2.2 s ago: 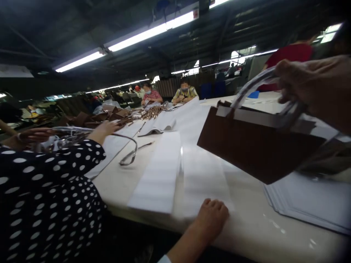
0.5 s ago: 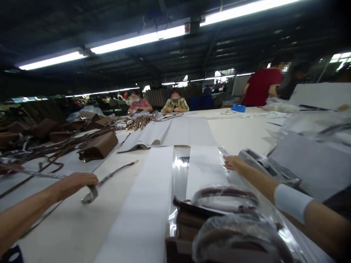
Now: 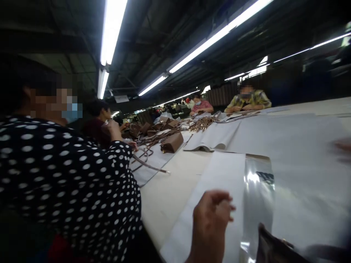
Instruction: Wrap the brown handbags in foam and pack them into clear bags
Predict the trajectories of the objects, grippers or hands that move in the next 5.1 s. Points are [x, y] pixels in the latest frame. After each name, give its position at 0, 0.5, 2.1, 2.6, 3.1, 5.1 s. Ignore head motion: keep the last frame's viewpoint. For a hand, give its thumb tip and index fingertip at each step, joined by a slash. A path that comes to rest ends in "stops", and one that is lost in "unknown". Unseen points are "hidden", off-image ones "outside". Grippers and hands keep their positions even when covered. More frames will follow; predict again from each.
brown handbag: [282, 253] [282, 253] hidden hidden outside outside
white foam sheet: [330, 198] [328, 175] outside hidden hidden outside
left hand: [245, 217]/[237, 196] [267, 136]/[225, 132] outside unknown

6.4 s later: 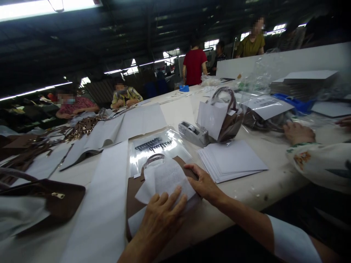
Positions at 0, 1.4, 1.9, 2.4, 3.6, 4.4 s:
piece of clear tape: hidden hidden hidden [203, 141] [188, 200] [200, 186]

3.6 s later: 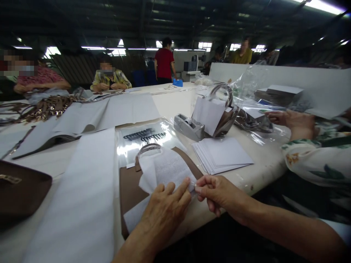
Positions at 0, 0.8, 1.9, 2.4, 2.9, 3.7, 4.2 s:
brown handbag: [159, 186] [159, 186] [165, 161] [164, 173] [163, 190] [168, 184] [168, 183]
white foam sheet: [163, 175] [168, 173] [162, 157] [161, 169] [159, 189] [160, 184] [161, 180]
piece of clear tape: [194, 187] [209, 173] hidden hidden hidden hidden hidden
left hand: [184, 203]/[187, 196] [183, 203]/[197, 192] [140, 155]/[143, 156] unknown
right hand: [193, 188]/[196, 189] [208, 172]/[211, 171] unknown

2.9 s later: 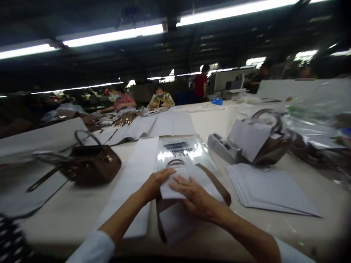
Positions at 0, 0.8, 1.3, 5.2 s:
left hand: [166, 185]/[171, 175] [170, 205]/[168, 206] [163, 202]/[164, 199] [171, 226]/[175, 221]
right hand: [180, 203]/[170, 184] [186, 217]/[170, 204] [187, 220]/[172, 212] [236, 159]/[241, 164]

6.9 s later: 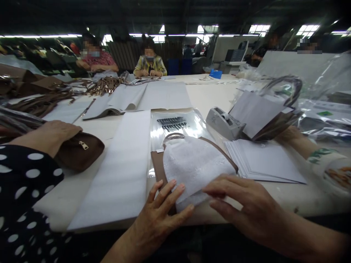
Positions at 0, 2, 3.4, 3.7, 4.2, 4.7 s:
brown handbag: [192, 169] [280, 142] stops
white foam sheet: [195, 168] [301, 140] [295, 146] stops
clear printed plastic bag: [175, 129] [175, 129] [185, 143] stops
left hand: [177, 212]/[192, 210] [172, 168]/[173, 159] [182, 172]/[186, 171] [158, 175]/[159, 178] [194, 176]/[192, 173] [191, 169]/[187, 173]
right hand: [209, 211]/[199, 202] [244, 152]/[234, 140] [215, 168]/[210, 170] [210, 170]/[212, 175] [209, 169]/[212, 172] [209, 169]/[207, 169]

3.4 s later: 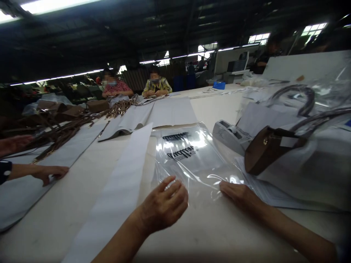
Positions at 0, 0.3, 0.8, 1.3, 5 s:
clear printed plastic bag: [189, 164] [190, 164] [191, 163] [190, 163] [187, 183]
left hand: [186, 201]/[190, 199] [163, 200]/[164, 203] [203, 201]/[200, 197] [198, 193]/[195, 197] [209, 212]/[213, 219]
right hand: [226, 191]/[221, 193] [221, 194]/[224, 199] [220, 191]/[224, 195] [219, 192]/[218, 192] unknown

